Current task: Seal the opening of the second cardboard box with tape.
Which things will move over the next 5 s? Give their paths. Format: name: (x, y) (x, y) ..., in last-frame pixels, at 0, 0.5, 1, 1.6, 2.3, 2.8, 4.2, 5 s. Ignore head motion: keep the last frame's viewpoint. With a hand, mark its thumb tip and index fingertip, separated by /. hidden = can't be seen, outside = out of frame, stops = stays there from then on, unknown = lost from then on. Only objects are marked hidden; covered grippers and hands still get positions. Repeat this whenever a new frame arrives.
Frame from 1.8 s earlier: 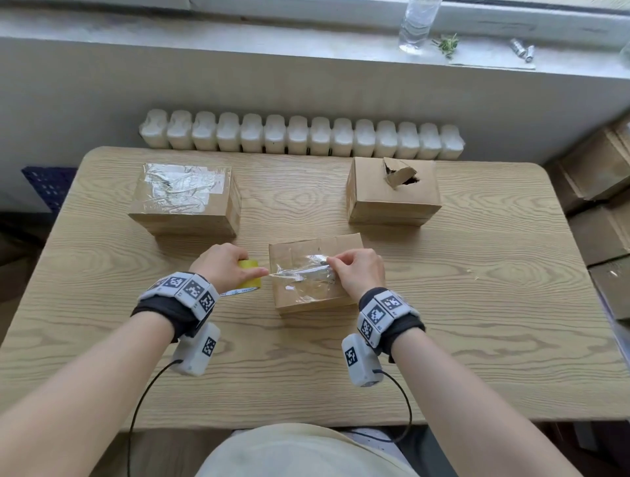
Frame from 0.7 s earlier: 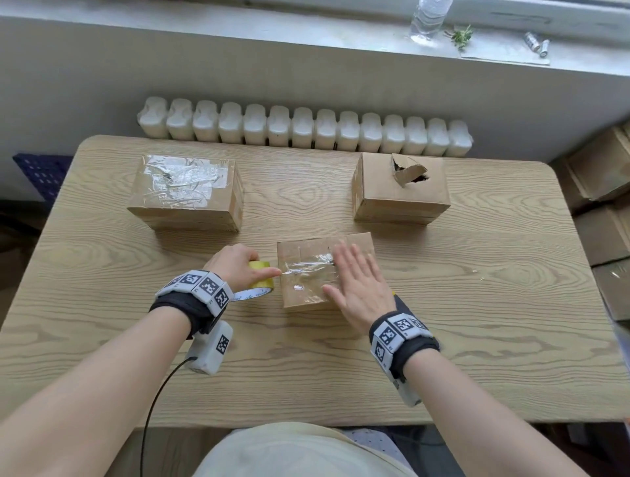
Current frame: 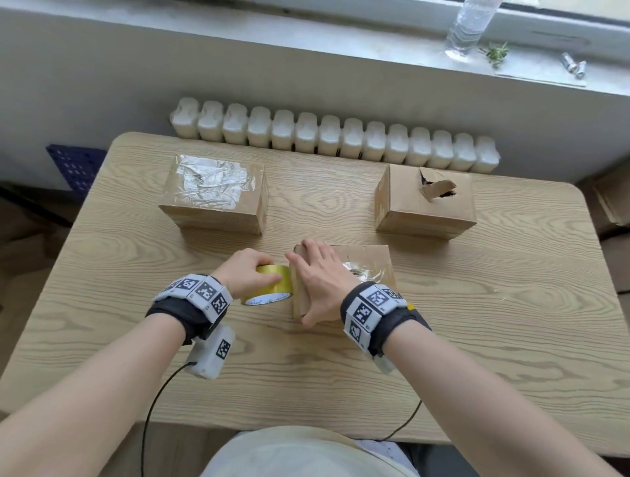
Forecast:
small taped cardboard box: (345, 280) (325, 273) (349, 286) (363, 278) (368, 277) (346, 286) (327, 286) (327, 285)
yellow tape roll: (268, 285) (282, 246) (347, 249) (315, 248) (314, 259) (301, 257) (304, 267) (247, 277)
left hand: (286, 277)/(272, 284) (302, 233)/(294, 230) (378, 238)/(360, 237) (348, 257)/(313, 248) (347, 264)/(321, 260) (331, 252)/(298, 252) (331, 264)/(308, 263) (277, 270)/(252, 274)
right hand: (302, 324)/(289, 250) (305, 301)/(320, 220) (340, 312)/(374, 218) (373, 317)/(384, 228) (369, 323)/(386, 224) (319, 305)/(333, 222) (358, 320)/(364, 248) (359, 321)/(364, 246)

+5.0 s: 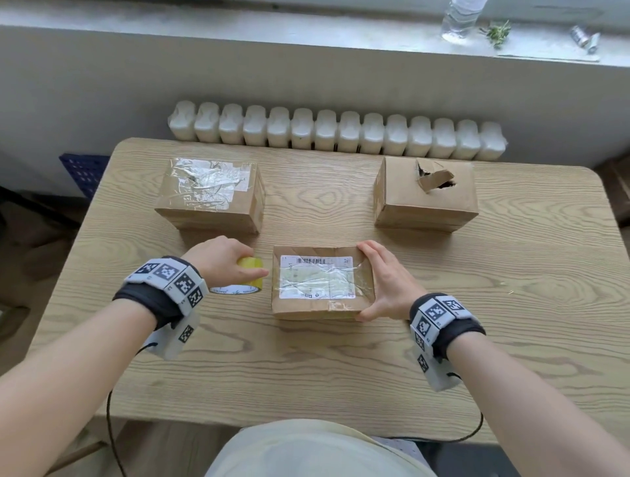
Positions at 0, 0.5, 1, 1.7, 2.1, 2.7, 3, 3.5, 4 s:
small taped cardboard box: (322, 282) (320, 280) (318, 279) (309, 279) (309, 279) (307, 281) (302, 282) (291, 281) (327, 281)
yellow tape roll: (239, 276) (243, 283) (240, 279) (235, 278) (233, 282) (231, 285) (231, 285) (262, 241) (310, 248)
left hand: (269, 269)/(244, 274) (276, 276)/(257, 281) (268, 265)/(245, 278) (268, 266)/(241, 275) (266, 268)/(242, 277) (244, 275)/(246, 280) (245, 273)/(240, 280) (275, 222)/(257, 233) (326, 224)/(307, 236)
right hand: (356, 318)/(359, 242) (362, 309)/(367, 244) (353, 308)/(347, 264) (309, 313)/(310, 260) (286, 321)/(280, 269) (264, 324)/(256, 245) (271, 313)/(248, 246) (285, 297)/(303, 212) (332, 307)/(351, 221)

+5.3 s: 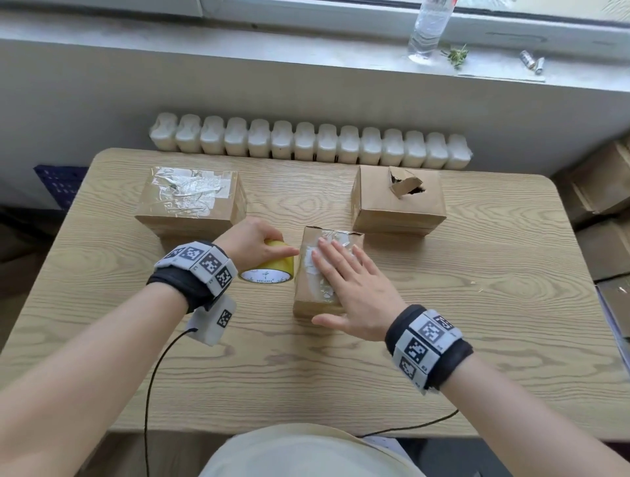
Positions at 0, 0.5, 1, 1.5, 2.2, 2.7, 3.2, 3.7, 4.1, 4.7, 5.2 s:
small taped cardboard box: (327, 272) (312, 282) (311, 296) (302, 291) (303, 286) stops
yellow tape roll: (268, 263) (261, 259) (317, 269) (281, 267) (255, 271) (257, 271) (254, 274) (255, 274) (252, 274) (253, 275) (221, 279)
black and yellow utility knife: (394, 324) (394, 324) (394, 324) (394, 324) (394, 324) (396, 322) (371, 295) (307, 323) (301, 328) (304, 318) (327, 314)
left hand: (299, 249)/(267, 256) (277, 243)/(265, 252) (341, 260)/(337, 260) (317, 272)/(286, 266) (295, 269)/(289, 257) (295, 268)/(289, 255) (293, 269)/(287, 258) (290, 254)/(286, 255) (290, 253)/(285, 254) (290, 254)/(287, 256) (253, 254)/(244, 258)
right hand: (309, 317)/(316, 247) (294, 305)/(299, 217) (336, 323)/(349, 242) (337, 326)/(341, 255) (354, 325)/(368, 260) (384, 322)/(399, 307) (359, 277)/(361, 277) (299, 296)/(294, 304) (294, 299)/(293, 311) (298, 291)/(295, 299) (320, 295)/(319, 288)

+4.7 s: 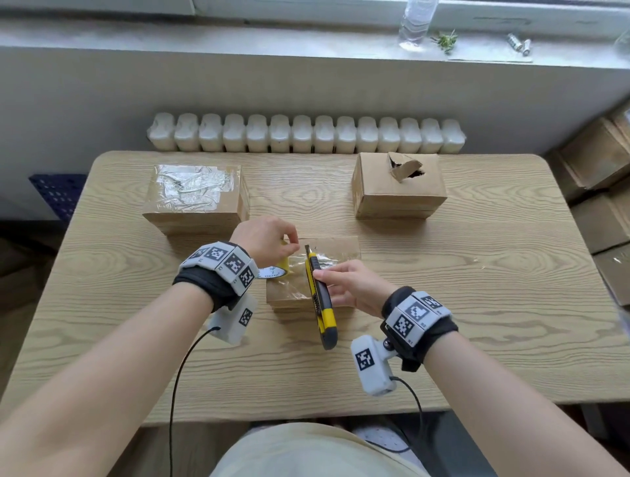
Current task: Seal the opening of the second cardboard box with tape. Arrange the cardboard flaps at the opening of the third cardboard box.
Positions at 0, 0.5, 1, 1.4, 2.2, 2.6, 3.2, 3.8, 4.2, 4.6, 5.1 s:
small taped cardboard box: (313, 271) (313, 271) (313, 271) (313, 271) (313, 271) (313, 271) (312, 267) (302, 201) (294, 193) (284, 196) (284, 196)
yellow tape roll: (268, 261) (238, 266) (217, 274) (220, 277) (224, 288) stops
black and yellow utility knife: (321, 298) (343, 292) (383, 287) (377, 293) (381, 305) stops
left hand: (301, 240)/(298, 243) (265, 242)/(257, 246) (231, 270)/(222, 270) (241, 286)/(239, 284) (288, 288)/(285, 267) (290, 290)/(286, 262) (275, 294)/(269, 258) (264, 214)/(259, 192) (262, 201)/(253, 183) (284, 210)/(277, 198) (358, 190)/(347, 195)
right hand: (312, 274)/(309, 283) (333, 276)/(332, 270) (369, 276)/(380, 272) (366, 293)/(376, 283) (302, 291)/(304, 261) (327, 277)/(336, 240) (354, 287)/(353, 251) (336, 217)/(344, 190) (328, 200)/(336, 175) (350, 200)/(351, 199) (428, 191)/(431, 197)

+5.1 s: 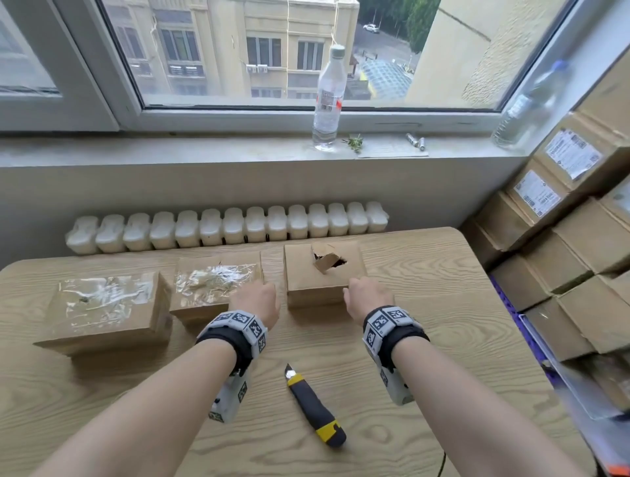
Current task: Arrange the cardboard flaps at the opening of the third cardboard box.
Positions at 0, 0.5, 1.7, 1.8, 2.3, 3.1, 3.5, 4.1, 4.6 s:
cardboard box with torn top: (325, 272) (324, 270) (259, 406) (243, 409) (228, 417) (227, 406) (223, 407) stops
left hand: (278, 290)/(270, 293) (291, 278)/(285, 269) (194, 437)/(191, 406) (178, 446)/(176, 414) (168, 463)/(166, 424) (218, 444)/(211, 402) (216, 449)/(205, 414) (214, 448)/(206, 390) (211, 451)/(217, 404)
right hand: (346, 283)/(352, 286) (357, 271)/(359, 258) (308, 400)/(308, 358) (292, 414)/(294, 368) (273, 431)/(278, 382) (245, 394)/(245, 369) (254, 402)/(234, 386) (232, 400)/(240, 403) (239, 395)/(254, 391)

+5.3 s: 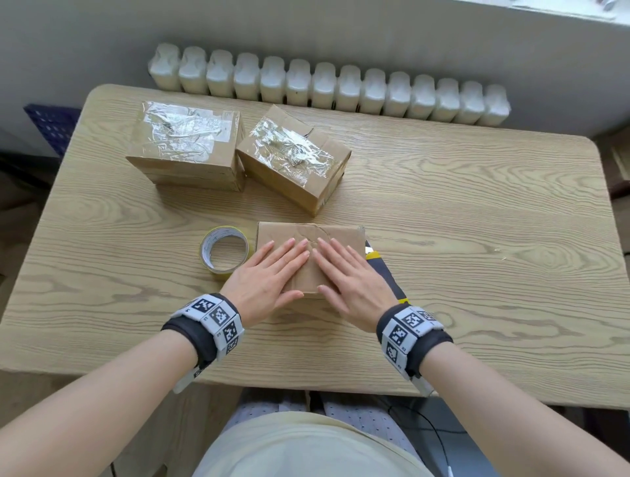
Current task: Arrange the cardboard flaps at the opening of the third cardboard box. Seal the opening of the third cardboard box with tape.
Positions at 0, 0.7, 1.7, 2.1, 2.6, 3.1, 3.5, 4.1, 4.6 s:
yellow tape roll: (226, 251) (225, 251) (280, 247) (285, 252) (275, 258) (242, 275) (234, 272) (280, 265) (294, 262)
left hand: (302, 290)/(302, 252) (224, 269)/(227, 262) (269, 244)/(268, 252) (277, 247)/(275, 255) (269, 248)/(264, 253) (274, 253)/(247, 255) (259, 259)/(242, 264) (317, 252)/(313, 254) (330, 249)/(325, 245)
right hand: (319, 283)/(316, 249) (309, 287)/(308, 256) (313, 233)/(314, 228) (312, 233)/(316, 227) (315, 252)/(320, 239) (320, 252)/(320, 253) (322, 251)/(325, 254) (348, 247)/(349, 251) (359, 244)/(362, 248)

